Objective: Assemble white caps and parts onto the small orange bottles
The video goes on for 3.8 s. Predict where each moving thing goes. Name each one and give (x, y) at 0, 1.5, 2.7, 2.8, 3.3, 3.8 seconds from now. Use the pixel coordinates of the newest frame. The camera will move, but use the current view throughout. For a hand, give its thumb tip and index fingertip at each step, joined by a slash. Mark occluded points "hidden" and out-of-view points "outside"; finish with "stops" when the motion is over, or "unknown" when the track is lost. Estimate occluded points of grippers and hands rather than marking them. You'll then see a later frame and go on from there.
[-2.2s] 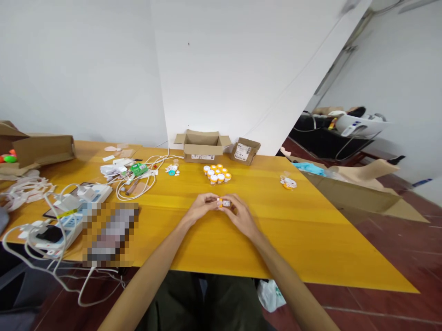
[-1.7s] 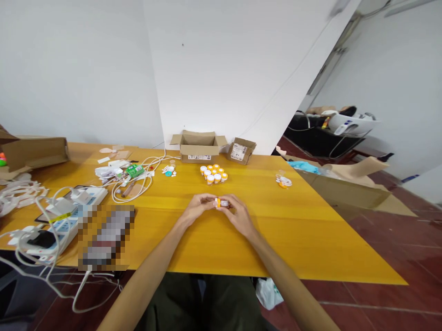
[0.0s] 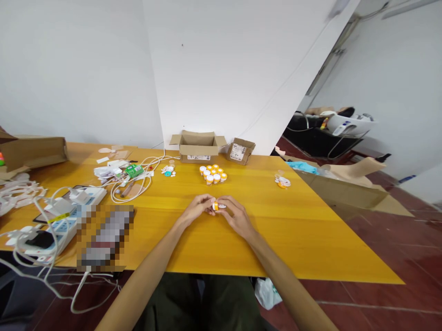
right hand: (219, 209)/(212, 205) (217, 207)/(215, 203) (217, 208)/(213, 204) (217, 208)/(213, 205) (218, 207)/(214, 204) (223, 203)/(219, 196)

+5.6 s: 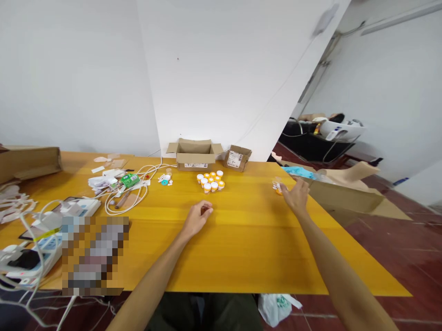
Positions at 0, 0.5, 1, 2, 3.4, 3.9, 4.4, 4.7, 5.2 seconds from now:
round white cap: (286, 191) (286, 191) (286, 191) (286, 191) (286, 191) (211, 217) (204, 214) (202, 212) (201, 212)
small white plastic parts: (276, 186) (275, 185) (274, 184) (239, 206) (221, 215) stops
left hand: (212, 210)/(213, 208) (211, 211)/(213, 210) (212, 210)/(215, 210) (209, 207)/(212, 207) (210, 214)/(216, 205) (207, 214)/(214, 202) (202, 213)/(211, 200) stops

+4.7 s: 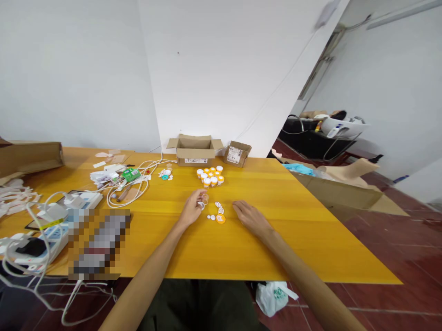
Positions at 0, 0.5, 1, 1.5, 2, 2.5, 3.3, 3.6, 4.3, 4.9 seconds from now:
left hand: (201, 205)/(208, 194) (204, 206)/(208, 196) (205, 207)/(209, 196) (211, 218)/(214, 219) (211, 212)/(215, 215) (212, 209)/(215, 212) (217, 209)/(218, 214) (222, 211)/(223, 216) (213, 206)/(216, 210) (213, 215)/(216, 219)
right hand: (238, 211)/(228, 211) (234, 207)/(228, 210) (220, 221)/(217, 216) (221, 219)/(217, 221) (229, 209)/(223, 212) (219, 219)/(219, 213) (219, 219)/(216, 213) (219, 216)/(217, 215) (230, 208)/(225, 208) (221, 218)/(219, 218)

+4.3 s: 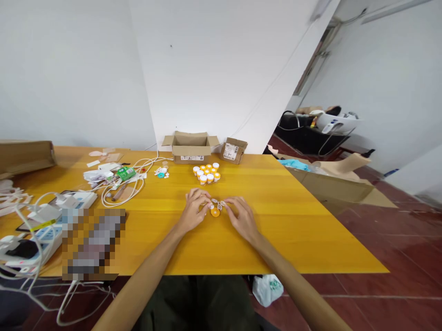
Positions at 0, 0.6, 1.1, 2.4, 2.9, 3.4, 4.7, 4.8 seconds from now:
left hand: (210, 203)/(212, 207) (209, 212)/(213, 216) (211, 212)/(214, 216) (206, 203)/(210, 205) (208, 213)/(211, 214) (209, 217)/(210, 212) (212, 221)/(215, 218) (212, 222)/(215, 218)
right hand: (226, 205)/(221, 205) (217, 215)/(216, 215) (220, 211)/(220, 213) (211, 218)/(211, 216) (222, 212)/(220, 215) (221, 213)/(217, 215) (215, 216)/(211, 220) (215, 216)/(211, 220)

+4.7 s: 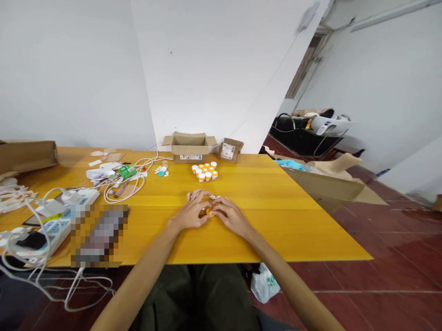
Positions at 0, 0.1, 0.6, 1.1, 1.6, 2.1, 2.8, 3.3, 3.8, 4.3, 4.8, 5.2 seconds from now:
left hand: (211, 216)/(213, 213) (211, 216)/(213, 213) (211, 216)/(213, 213) (210, 216)/(213, 210) (202, 209)/(206, 211) (204, 209)/(206, 212) (208, 209)/(210, 214) stops

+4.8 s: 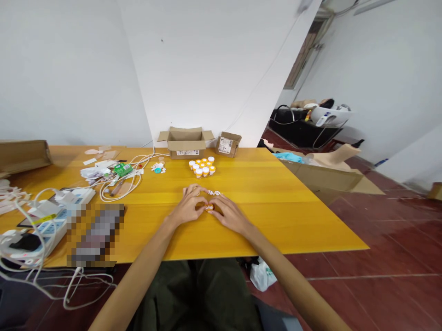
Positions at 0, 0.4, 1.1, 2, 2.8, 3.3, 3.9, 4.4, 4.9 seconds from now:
right hand: (209, 210)/(207, 209) (209, 210)/(208, 210) (212, 205)/(211, 210) (209, 207)/(207, 210) (211, 206)/(208, 211) (211, 206)/(210, 211) (211, 205)/(209, 211) (212, 204)/(208, 209) (226, 196)/(222, 197)

